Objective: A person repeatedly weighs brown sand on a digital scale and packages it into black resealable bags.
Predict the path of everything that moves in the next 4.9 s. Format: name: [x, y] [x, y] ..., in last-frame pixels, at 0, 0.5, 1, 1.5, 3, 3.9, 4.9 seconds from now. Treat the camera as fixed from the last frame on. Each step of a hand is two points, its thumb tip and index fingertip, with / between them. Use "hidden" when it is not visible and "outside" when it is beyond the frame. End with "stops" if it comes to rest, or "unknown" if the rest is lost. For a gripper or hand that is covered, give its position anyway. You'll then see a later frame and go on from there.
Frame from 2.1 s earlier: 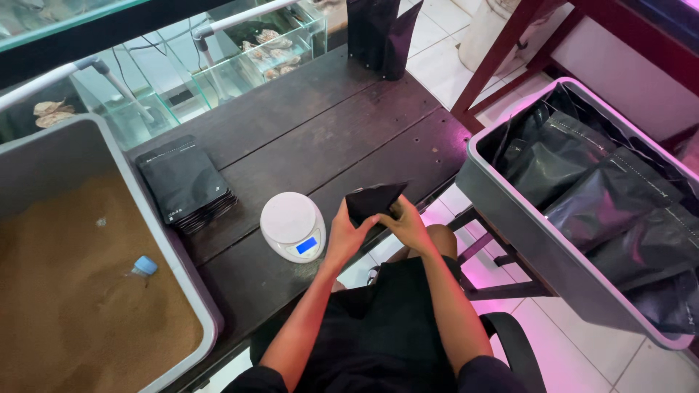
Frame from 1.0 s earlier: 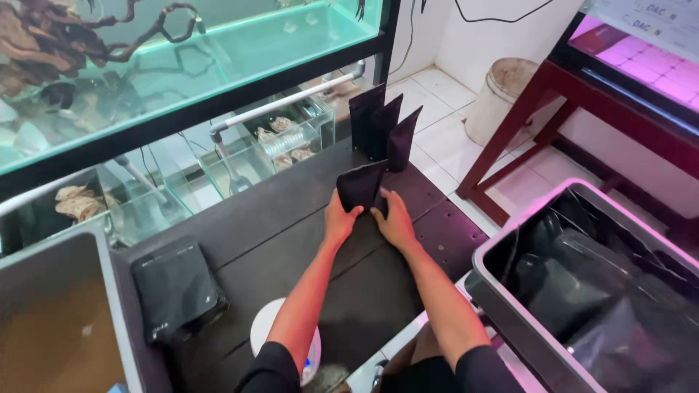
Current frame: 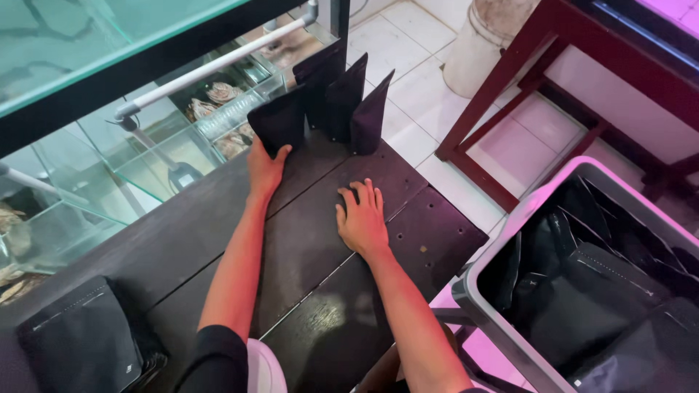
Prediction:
black resealable pouch: [82, 341] [82, 341] [82, 341] [82, 341] [82, 341] [194, 373] outside
left hand: [290, 144]/[267, 129] [290, 145]/[269, 132] [290, 150]/[260, 129] [297, 182]/[257, 154] outside outside outside
right hand: [338, 208]/[340, 191] [337, 209]/[339, 193] [336, 211]/[338, 196] [332, 207]/[333, 193] [113, 388]/[86, 366] [213, 376]/[205, 357] outside

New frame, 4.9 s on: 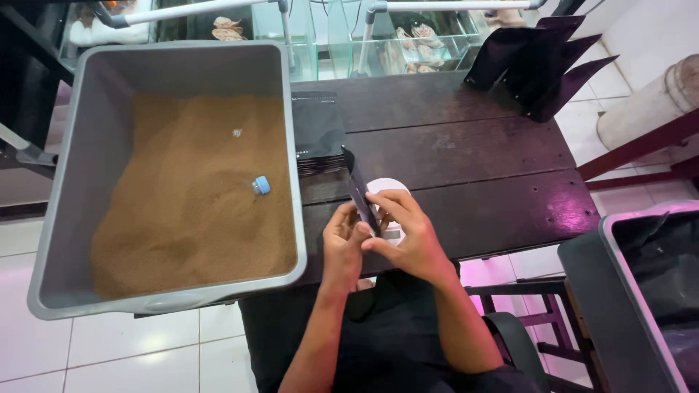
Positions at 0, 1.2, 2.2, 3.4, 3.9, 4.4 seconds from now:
black resealable pouch: [359, 196] [337, 214] [388, 200] [376, 200] [369, 196] [362, 219]
left hand: [367, 218]/[367, 199] [378, 230]/[359, 195] [339, 204]/[321, 185] [310, 196]/[309, 204] [292, 178]/[300, 183] [371, 277]/[375, 185]
right hand: [361, 243]/[369, 196] [391, 222]/[381, 214] [449, 239]/[429, 201] [428, 224]/[427, 239] [430, 220]/[419, 226] [384, 247]/[392, 238]

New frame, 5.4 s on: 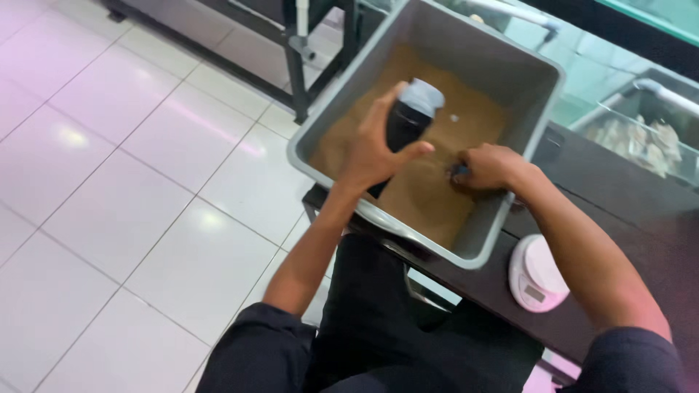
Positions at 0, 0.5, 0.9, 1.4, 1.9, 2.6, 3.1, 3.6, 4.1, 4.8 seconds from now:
black resealable pouch: [402, 131] [401, 136] [411, 134] [403, 123] [412, 130] [399, 119] [404, 124] [415, 137] stops
clear bottle scoop with blue cap: [455, 170] [480, 121] [451, 113] [436, 169] [493, 138] [466, 102] [441, 168] [490, 103] [471, 131] [495, 127]
left hand: [431, 147]/[401, 84] [427, 160]/[416, 105] [437, 163]/[420, 98] [427, 135]/[403, 84] [438, 156]/[416, 90] [426, 132]/[396, 82] [429, 144]/[404, 85] [434, 167]/[423, 103] stops
right hand: [457, 180]/[465, 172] [505, 120]/[493, 110] [471, 127]/[467, 89] [437, 177]/[441, 170] [503, 140]/[493, 121] [479, 112]/[478, 82] [434, 177]/[440, 165] [511, 114]/[506, 78] [476, 137]/[480, 112] [521, 130]/[506, 114]

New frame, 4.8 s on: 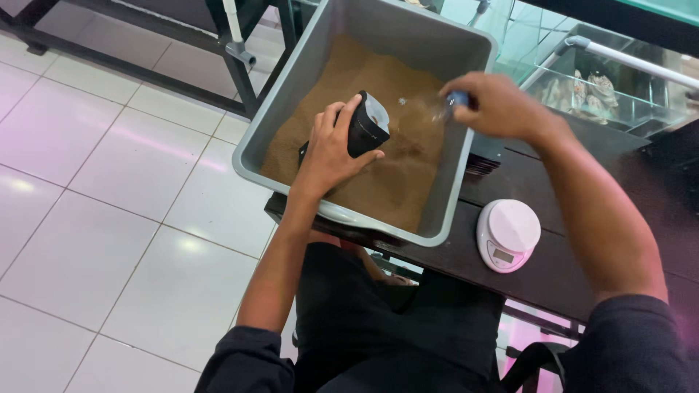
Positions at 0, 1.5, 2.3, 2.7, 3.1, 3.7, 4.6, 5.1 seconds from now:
clear bottle scoop with blue cap: [434, 110] [431, 89] [388, 175] [399, 159] [419, 86] [404, 117] [421, 75] [406, 83]
left hand: [384, 155]/[359, 97] [380, 150]/[354, 95] [375, 145]/[345, 90] [376, 144]/[345, 91] [378, 148]/[352, 93] stops
right hand: [458, 109]/[443, 95] [459, 92]/[444, 74] [406, 177]/[414, 170] [409, 166]/[400, 151] [450, 89]/[433, 71] [412, 120]/[409, 97] [452, 79]/[433, 59] [416, 92]/[416, 62]

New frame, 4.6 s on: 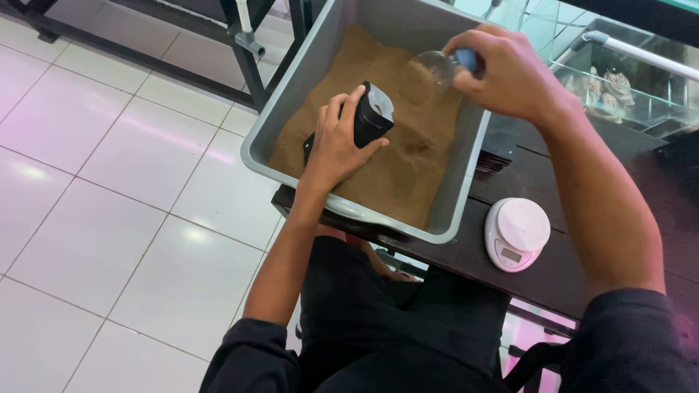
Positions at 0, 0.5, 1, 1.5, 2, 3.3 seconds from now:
clear bottle scoop with blue cap: [435, 71] [418, 78] [394, 167] [432, 81] [411, 80] [398, 92]
right hand: [467, 75]/[448, 54] [429, 88]/[430, 57] [391, 183]/[393, 170] [465, 81]/[449, 65] [432, 95]/[427, 59] [414, 107]/[413, 74]

